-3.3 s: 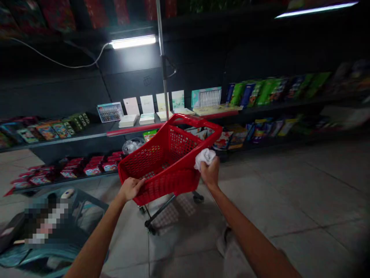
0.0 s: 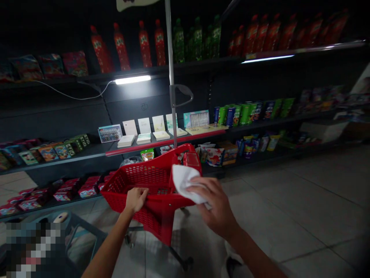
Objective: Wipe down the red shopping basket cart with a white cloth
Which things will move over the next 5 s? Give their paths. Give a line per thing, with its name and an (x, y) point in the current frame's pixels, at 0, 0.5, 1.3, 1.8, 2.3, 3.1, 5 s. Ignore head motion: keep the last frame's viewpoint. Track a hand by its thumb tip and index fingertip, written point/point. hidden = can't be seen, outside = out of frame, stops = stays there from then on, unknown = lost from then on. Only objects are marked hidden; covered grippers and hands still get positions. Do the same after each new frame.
red shopping cart: (154, 189) (149, 190) (149, 189) (148, 191) (147, 190) (139, 182) (136, 189)
white cloth: (186, 182) (175, 188) (200, 168) (175, 169) (167, 192) (161, 190) (165, 163)
left hand: (147, 189)/(142, 200) (138, 195)/(133, 199) (131, 194)/(126, 198) (132, 190)/(131, 198) (132, 189)/(135, 194) (151, 195)/(155, 184) (76, 197)/(83, 191)
right hand: (199, 199)/(190, 192) (184, 193)/(183, 194) (201, 158)/(200, 159) (175, 172)/(171, 164) (164, 212)/(161, 198) (156, 203)/(152, 193) (168, 158)/(165, 154)

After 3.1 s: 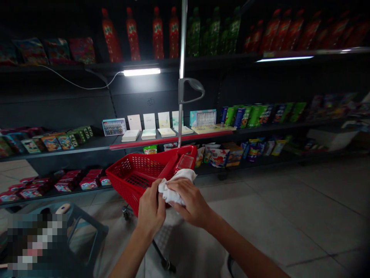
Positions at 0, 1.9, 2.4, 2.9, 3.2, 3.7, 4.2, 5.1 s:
red shopping cart: (150, 178) (145, 185) (126, 187) (133, 186) (141, 188) (146, 193) (155, 187) (168, 176)
white cloth: (175, 188) (177, 159) (160, 181) (164, 184) (165, 185) (182, 178) (196, 177) (151, 200)
left hand: (164, 192)/(167, 181) (82, 189)/(90, 183) (155, 212)/(161, 198) (167, 207)/(171, 193) (160, 194)/(157, 187) (151, 194)/(147, 198) (148, 187)/(143, 192) (169, 176)/(161, 178)
right hand: (170, 201)/(166, 190) (181, 154)/(175, 150) (163, 186)/(159, 177) unknown

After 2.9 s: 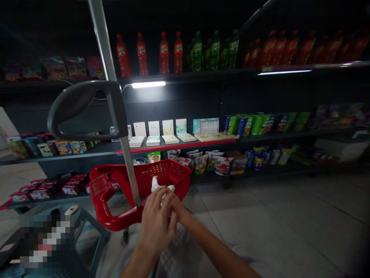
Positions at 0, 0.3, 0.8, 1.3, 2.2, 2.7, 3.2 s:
red shopping cart: (142, 188) (148, 191) (151, 196) (160, 191) (172, 181) stops
white cloth: (168, 188) (169, 190) (186, 183) (199, 184) (156, 203) (156, 214) (170, 188)
left hand: (172, 209)/(176, 195) (164, 198)/(162, 191) (156, 197)/(152, 201) (153, 191)/(148, 196) (173, 181)/(165, 183) (173, 178)/(164, 181) (172, 178)/(163, 182)

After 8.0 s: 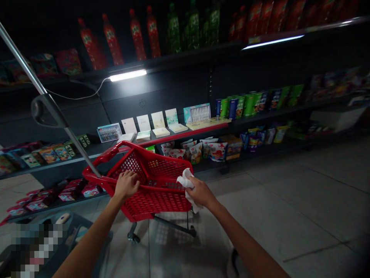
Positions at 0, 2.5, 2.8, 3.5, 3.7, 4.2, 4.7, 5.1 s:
red shopping cart: (147, 183) (145, 185) (143, 185) (146, 184) (152, 189) (158, 200) (147, 199) (152, 194)
white cloth: (188, 185) hidden (196, 190) (186, 178) (188, 178) (185, 179) (173, 190) (172, 186)
left hand: (139, 181)/(138, 180) (184, 197)/(171, 199) (184, 198)/(171, 198) (182, 209)/(169, 209) (177, 212)/(168, 217) (147, 209)/(137, 193) (136, 212)/(120, 199) (135, 204)/(124, 189)

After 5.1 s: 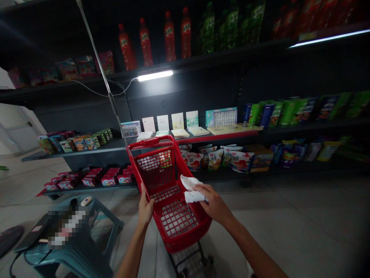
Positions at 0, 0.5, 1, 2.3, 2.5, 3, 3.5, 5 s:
red shopping cart: (169, 193) (178, 195) (173, 199) (185, 195) (184, 195) (182, 197) (184, 198) (191, 199)
white cloth: (192, 189) (197, 182) (193, 181) (168, 165) (169, 161) (170, 150) (175, 184) hidden
left hand: (152, 199)/(143, 183) (155, 194)/(151, 176) (154, 177)/(152, 169) (159, 176)/(159, 174) (159, 176)/(159, 173) (158, 176)/(158, 174) (158, 176)/(159, 174) (164, 168)/(166, 172)
right hand: (203, 199)/(192, 189) (206, 194)/(197, 181) (201, 193)/(192, 181) (165, 173)/(161, 166) unknown

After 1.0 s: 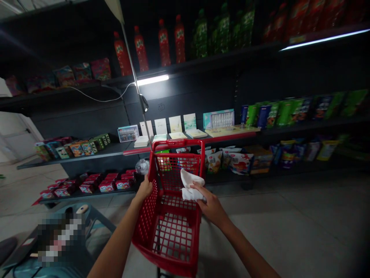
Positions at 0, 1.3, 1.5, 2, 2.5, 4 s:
red shopping cart: (172, 205) (185, 201) (183, 201) (181, 202) (183, 204) (190, 205)
white cloth: (192, 186) (167, 169) (167, 165) (168, 154) (174, 189) hidden
left hand: (151, 182)/(149, 174) (157, 181)/(157, 179) (157, 181)/(157, 178) (156, 181)/(157, 179) (157, 181)/(157, 179) (162, 172)/(164, 176)
right hand: (200, 199)/(190, 186) (164, 177)/(160, 170) unknown

